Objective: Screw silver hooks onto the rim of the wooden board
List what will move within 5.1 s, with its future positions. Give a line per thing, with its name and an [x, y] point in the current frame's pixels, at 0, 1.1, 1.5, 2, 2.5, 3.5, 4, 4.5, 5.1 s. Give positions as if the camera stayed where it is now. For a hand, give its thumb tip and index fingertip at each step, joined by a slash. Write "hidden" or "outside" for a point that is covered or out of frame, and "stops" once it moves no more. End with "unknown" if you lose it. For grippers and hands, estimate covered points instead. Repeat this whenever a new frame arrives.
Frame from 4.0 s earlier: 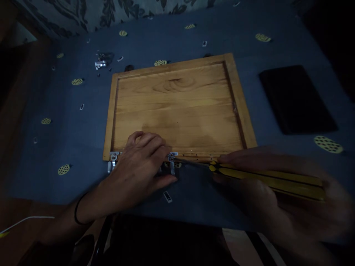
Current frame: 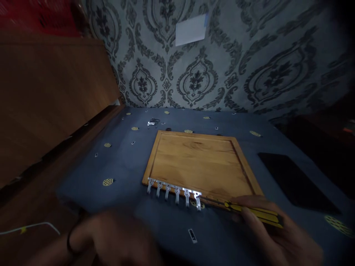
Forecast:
yellow and black screwdriver: [243, 211] [247, 212] stops
small metal screw: hidden hidden [168, 155] [199, 193] stops
right hand: [239, 205]/[235, 202] [240, 205]/[238, 205] stops

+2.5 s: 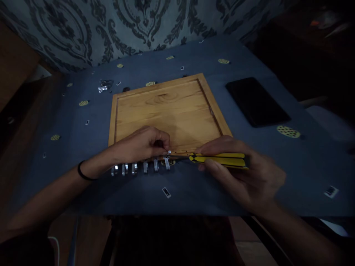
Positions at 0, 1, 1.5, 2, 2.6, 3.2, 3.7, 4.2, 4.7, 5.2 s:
yellow and black screwdriver: [212, 159] [213, 159] [211, 159] [212, 160] [211, 160] [204, 152] [206, 150] [199, 147] [183, 138] [172, 131]
left hand: [166, 153]/[164, 157] [170, 154]/[165, 155] [168, 148]/[157, 148] [171, 173]/[161, 153] [172, 173]/[163, 156] stops
right hand: [199, 157]/[201, 156] [199, 158]/[202, 156] [199, 158]/[201, 157] [199, 157]/[202, 154] [200, 155]/[201, 154] [194, 152]/[194, 147] [195, 148]/[195, 144] [185, 147]/[188, 142] [166, 140]/[174, 139] [170, 124]/[167, 119]

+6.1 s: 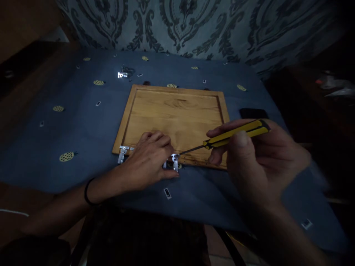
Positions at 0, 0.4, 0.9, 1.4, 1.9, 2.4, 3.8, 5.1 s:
yellow and black screwdriver: [226, 137] [219, 140] [217, 140] [208, 138] [202, 137] [203, 139] [207, 139] [212, 136]
right hand: [228, 130]/[222, 130] [221, 132]/[215, 133] [216, 131]/[213, 135] [205, 136]/[201, 124] [184, 141]/[199, 139] [192, 140]/[198, 135] [200, 141]/[198, 130] [212, 131]/[207, 127]

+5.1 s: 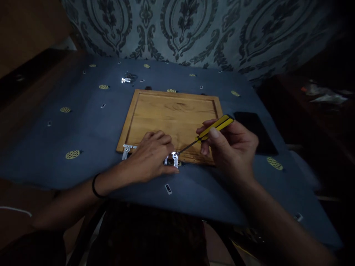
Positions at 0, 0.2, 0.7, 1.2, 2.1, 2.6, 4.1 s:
right hand: [207, 128]/[203, 126] [208, 128]/[204, 126] [213, 126]/[208, 125] [210, 126]/[206, 126] [203, 138]/[199, 128] [202, 139]/[199, 130] [202, 134]/[204, 131]

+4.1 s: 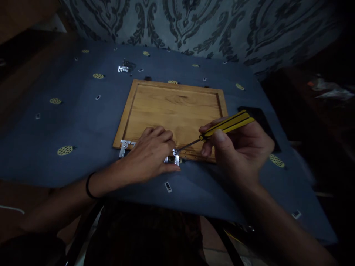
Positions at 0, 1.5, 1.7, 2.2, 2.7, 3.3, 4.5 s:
yellow and black screwdriver: [217, 131] [216, 132] [216, 131] [214, 135] [211, 135] [198, 131] [222, 130]
right hand: [212, 130]/[212, 127] [214, 131]/[212, 127] [211, 131]/[211, 128] [205, 136]/[213, 136] [205, 138]/[199, 126] [187, 138]/[185, 130] [210, 130]/[211, 126]

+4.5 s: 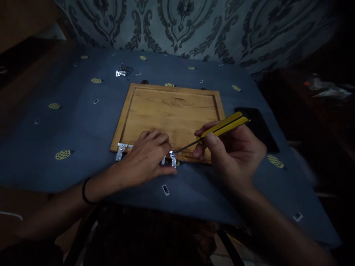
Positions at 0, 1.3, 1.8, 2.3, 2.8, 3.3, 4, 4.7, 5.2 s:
yellow and black screwdriver: [214, 132] [206, 137] [209, 142] [210, 138] [213, 137] [209, 138] [205, 142] [231, 134] [213, 137]
right hand: [203, 132]/[204, 129] [200, 140]/[194, 125] [193, 145]/[201, 137] [197, 139]/[199, 136] [201, 137]/[203, 136] [194, 143]/[197, 129] [191, 150]/[192, 138] [218, 133]/[218, 135] [199, 136]/[205, 137]

